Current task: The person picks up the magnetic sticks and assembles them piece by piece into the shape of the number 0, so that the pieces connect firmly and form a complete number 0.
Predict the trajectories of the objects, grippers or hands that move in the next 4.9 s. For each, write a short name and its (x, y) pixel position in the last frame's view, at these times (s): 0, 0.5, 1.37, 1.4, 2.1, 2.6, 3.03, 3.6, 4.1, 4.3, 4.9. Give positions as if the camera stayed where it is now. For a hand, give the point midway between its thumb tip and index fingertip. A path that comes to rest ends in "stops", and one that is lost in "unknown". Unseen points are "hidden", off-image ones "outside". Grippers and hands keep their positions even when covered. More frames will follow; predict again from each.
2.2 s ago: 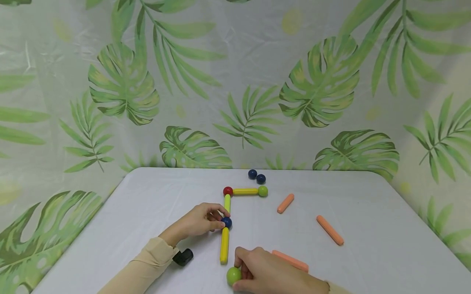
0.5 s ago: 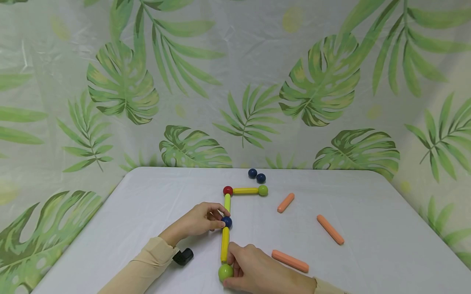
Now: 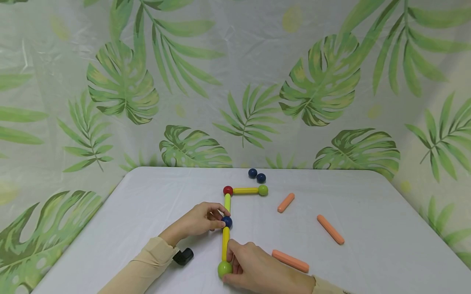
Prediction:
long orange magnetic stick: (291, 261) (291, 261) (291, 261) (291, 261) (291, 261) (291, 261) (291, 261) (290, 260) (287, 260) (282, 262) (261, 271)
right hand: (229, 271) (229, 271) (245, 260) (246, 259) (269, 242) (288, 246) (296, 257) (298, 262) (295, 263) (289, 264) (269, 272)

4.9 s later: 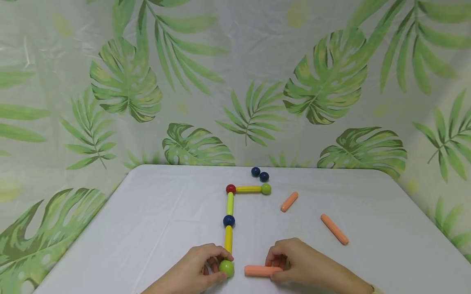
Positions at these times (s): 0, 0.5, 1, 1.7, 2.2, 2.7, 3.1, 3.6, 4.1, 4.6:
long orange magnetic stick: (263, 271) (255, 273) (253, 270) stops
right hand: (272, 272) (263, 274) (261, 270) (263, 253) (269, 200) (267, 176) stops

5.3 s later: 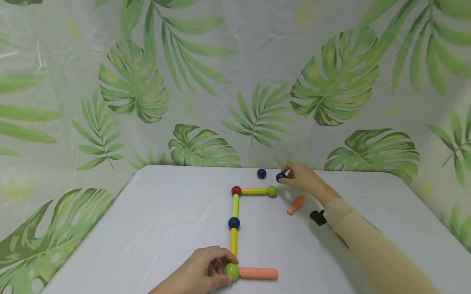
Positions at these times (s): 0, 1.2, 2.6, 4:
dark blue magnetic ball: (281, 177) (293, 224) (288, 264) (286, 269)
left hand: (239, 271) (239, 270) (240, 271) (254, 262)
right hand: (282, 177) (294, 224) (289, 263) (337, 226)

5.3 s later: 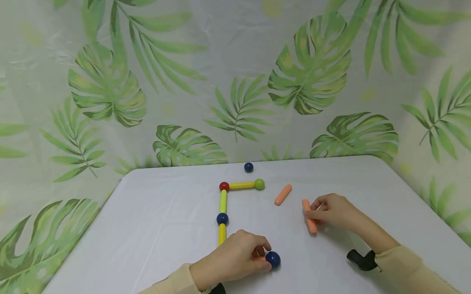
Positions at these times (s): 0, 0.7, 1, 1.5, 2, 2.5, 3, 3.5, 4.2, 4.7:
long orange magnetic stick: (309, 216) (287, 221) (278, 224) (271, 227) (270, 230) (269, 231) stops
left hand: (274, 259) (269, 263) (265, 265) (263, 264) (263, 264) (264, 264) (264, 264) (264, 264) (253, 190) (250, 164)
right hand: (311, 213) (288, 218) (279, 220) (273, 223) (271, 226) (271, 228) (271, 229) (270, 237) stops

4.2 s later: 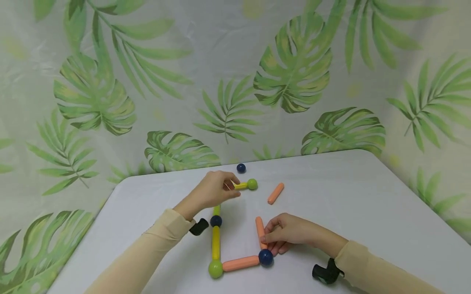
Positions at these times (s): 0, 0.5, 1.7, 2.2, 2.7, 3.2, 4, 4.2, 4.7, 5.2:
dark blue magnetic ball: (241, 168) (241, 168) (241, 168) (241, 168) (240, 168) (241, 173) (248, 193) (250, 197) (251, 207) (255, 210)
left hand: (244, 191) (242, 164) (244, 168) (245, 169) (244, 168) (245, 173) (251, 194) (253, 198) (254, 207) (257, 209)

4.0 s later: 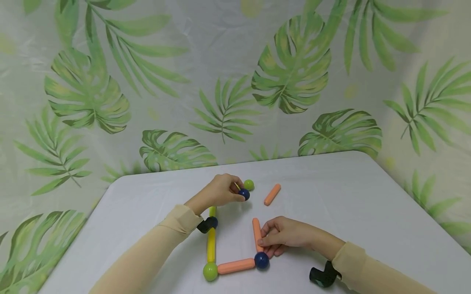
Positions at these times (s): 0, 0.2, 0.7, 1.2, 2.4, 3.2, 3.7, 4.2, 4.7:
dark blue magnetic ball: (244, 194) (246, 199) (248, 209) (252, 212) stops
left hand: (248, 195) (250, 199) (251, 208) (254, 211) (256, 213) (240, 187) (234, 183) (236, 186) (237, 187)
right hand: (262, 240) (262, 240) (263, 240) (262, 240) (263, 237) (278, 202) (278, 193) stops

